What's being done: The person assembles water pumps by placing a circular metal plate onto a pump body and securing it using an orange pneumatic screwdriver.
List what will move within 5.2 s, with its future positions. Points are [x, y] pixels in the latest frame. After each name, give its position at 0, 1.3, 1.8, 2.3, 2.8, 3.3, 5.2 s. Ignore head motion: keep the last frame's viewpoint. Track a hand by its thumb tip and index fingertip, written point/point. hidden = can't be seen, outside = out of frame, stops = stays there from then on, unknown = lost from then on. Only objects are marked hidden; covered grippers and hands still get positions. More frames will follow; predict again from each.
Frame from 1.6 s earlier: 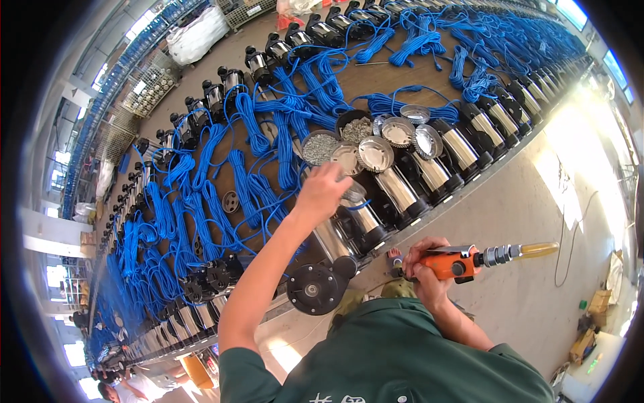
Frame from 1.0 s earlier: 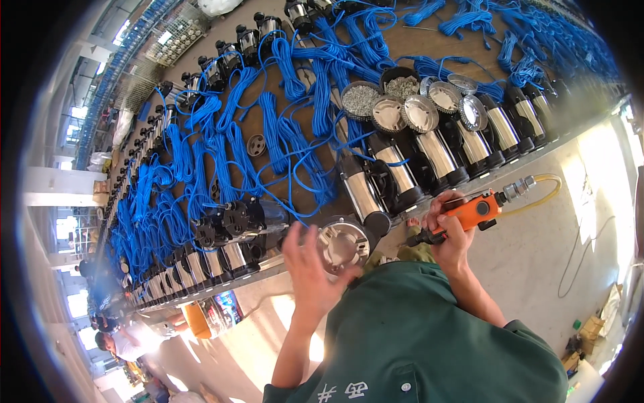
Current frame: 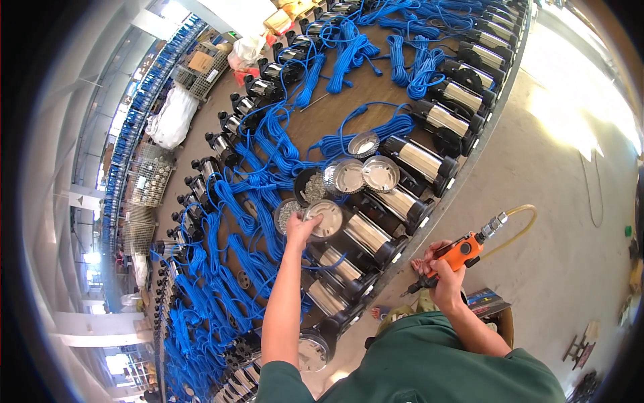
orange pneumatic screwdriver: [458, 253] [478, 232] [456, 253] [455, 251] [447, 253] [356, 304] [286, 349]
round perforated metal plate: [324, 219] [383, 103] stops
handful of small screws: hidden hidden [311, 184] [304, 195] [306, 197] [285, 297] [290, 345]
left hand: [317, 217]/[304, 216] [291, 217]/[290, 210] [310, 184]/[310, 180] [299, 187]/[302, 185] [304, 187]/[307, 189] [275, 293]/[285, 287] [282, 343]/[290, 341]
right hand: [433, 262]/[434, 247] [462, 238]/[462, 227] [435, 261]/[436, 247] [437, 258]/[437, 245] [426, 263]/[426, 248] [326, 307]/[323, 277] [278, 357]/[267, 343]

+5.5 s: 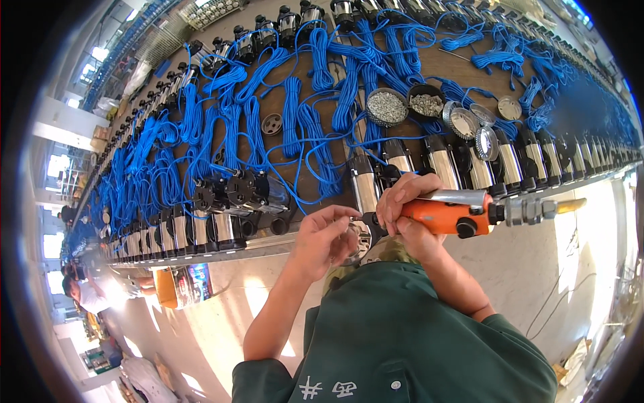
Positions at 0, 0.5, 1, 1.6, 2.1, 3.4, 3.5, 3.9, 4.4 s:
orange pneumatic screwdriver: [448, 215] [430, 223] [427, 218] [418, 212] [404, 205] [430, 263] [431, 263] [434, 246] [416, 228]
round perforated metal plate: [356, 240] [356, 240] [344, 235] stops
steel and black water pump: [362, 235] [362, 235] [346, 233] [342, 232] [340, 234] [347, 233] stops
left hand: [347, 219]/[359, 218] [299, 250]/[307, 242] [364, 255]/[315, 224] [364, 246]/[312, 228] [363, 246]/[309, 233] [324, 257]/[349, 206] [325, 257]/[351, 206] [333, 261]/[345, 205] [332, 263]/[343, 205]
right hand: [396, 221]/[402, 201] [387, 229]/[388, 210] [383, 224]/[384, 203] [374, 219]/[372, 198] [362, 215]/[356, 196] [392, 250]/[407, 229] [394, 250]/[409, 229] [395, 230]/[408, 212] [377, 219]/[381, 201]

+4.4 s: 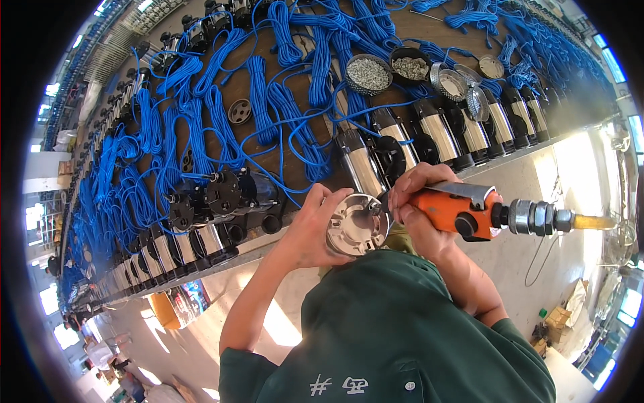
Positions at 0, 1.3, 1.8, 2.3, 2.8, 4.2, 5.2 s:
orange pneumatic screwdriver: [455, 212] [456, 274] [453, 261] [371, 276] [349, 276] [449, 268] [509, 121]
round perforated metal plate: [357, 225] [351, 230] [351, 230] [345, 238] [337, 247] [357, 227] [372, 223]
steel and black water pump: [359, 223] [346, 227] [346, 227] [336, 237] [324, 250] [352, 226] [381, 219]
handful of small screws: hidden [330, 252] [339, 225] hidden hidden hidden hidden
left hand: [348, 257]/[350, 191] [313, 243]/[328, 248] [337, 231]/[337, 224] [343, 229]/[322, 214] [288, 237]/[293, 229] [371, 261]/[339, 224] [377, 247]/[374, 194]
right hand: [406, 205]/[413, 186] [416, 240]/[415, 199] [403, 230]/[416, 201] [370, 222]/[368, 202] [355, 226]/[351, 204] [417, 255]/[422, 231] [485, 108]/[483, 112]

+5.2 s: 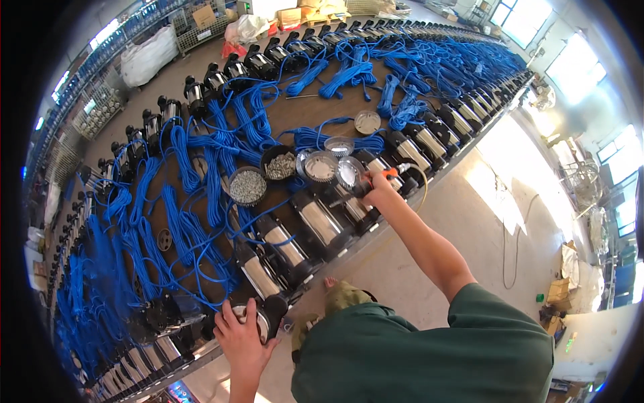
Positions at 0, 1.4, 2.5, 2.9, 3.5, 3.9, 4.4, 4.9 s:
steel and black water pump: [256, 319] [205, 280] [199, 285] stops
steel and black water pump: [258, 274] [258, 274] [325, 300] [297, 296] [284, 303] [278, 301] [279, 300] [282, 296]
round black plastic cover: hidden hidden [240, 324] [240, 324] [237, 327] [244, 328] [238, 339] [255, 316]
left hand: [276, 338]/[253, 300] [243, 289]/[240, 288] [240, 313]/[254, 319] [259, 304]/[268, 305] [259, 318]/[250, 316] [266, 328]/[234, 325] [262, 338]/[226, 337] [286, 326]/[237, 308]
right hand: [368, 170]/[368, 174] [225, 295]/[218, 258] [359, 254]/[334, 266] [315, 261]/[307, 268] [298, 270]/[297, 274] [295, 272]/[299, 271] [300, 275]/[305, 268] [303, 273]/[312, 253]

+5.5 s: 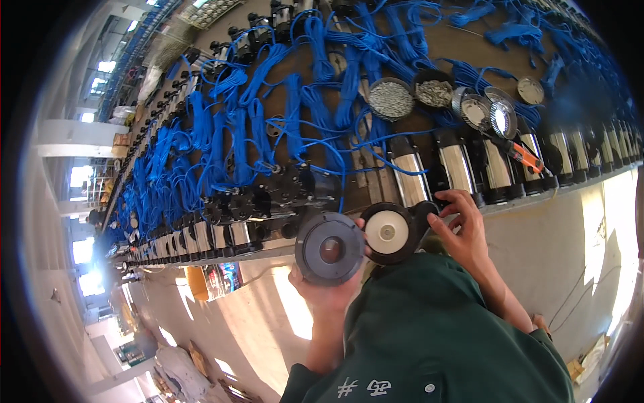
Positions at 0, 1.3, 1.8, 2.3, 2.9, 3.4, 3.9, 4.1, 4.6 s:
orange pneumatic screwdriver: [525, 157] [525, 157] [525, 157] [525, 157] hidden hidden hidden [544, 172] [525, 180]
round black plastic cover: [330, 249] [386, 232] stops
left hand: [289, 269]/[334, 219] [406, 250]/[378, 209] [407, 249]/[380, 208] [368, 222]/[353, 202] [404, 91]/[404, 92] [383, 80]/[385, 80] [382, 126]/[393, 131] [363, 178]/[370, 173] [376, 198]/[387, 206]
right hand: [432, 218]/[439, 198] [430, 219]/[436, 203] [429, 220]/[434, 201] [445, 120]/[448, 113] [519, 147]/[515, 149] [569, 150]/[562, 154] [535, 135]/[551, 124] [544, 146]/[538, 129] [477, 155]/[464, 138]

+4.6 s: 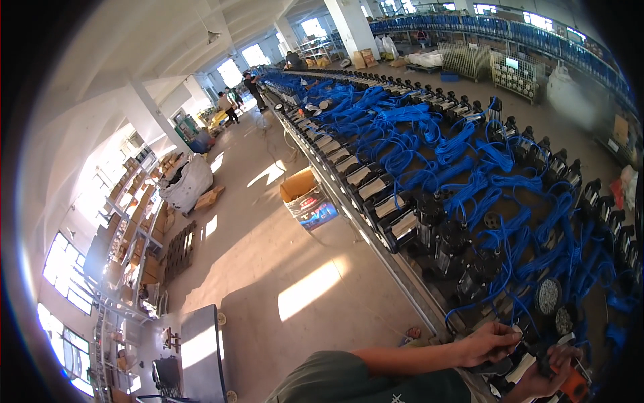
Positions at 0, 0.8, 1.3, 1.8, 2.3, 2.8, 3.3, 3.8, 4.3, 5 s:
orange pneumatic screwdriver: [574, 383] [547, 400] [539, 368] [532, 360] [533, 372] [517, 392] [517, 396] outside outside [503, 402]
steel and black water pump: [498, 365] [498, 365] [498, 365] [487, 352] [481, 348] stops
handful of small screws: [516, 330] [514, 336] [512, 340] [496, 339] [479, 338] [461, 336] [472, 347] [471, 353] [467, 361] [466, 358]
left hand: [516, 331]/[512, 340] [514, 335]/[509, 339] [518, 336]/[506, 338] [467, 370]/[493, 326] [472, 343]/[476, 319] [464, 326]/[471, 330] [473, 338]/[475, 344] [473, 345]/[472, 352] [470, 355]/[467, 360] [449, 333]/[455, 335]
right hand: [571, 359]/[574, 349] [548, 365]/[565, 347] [539, 343]/[548, 336] [525, 335]/[534, 329] [529, 340]/[541, 332] [518, 355]/[529, 347] [517, 362]/[527, 350] [518, 370]/[526, 361] [508, 375]/[516, 369] [489, 364]/[496, 358]

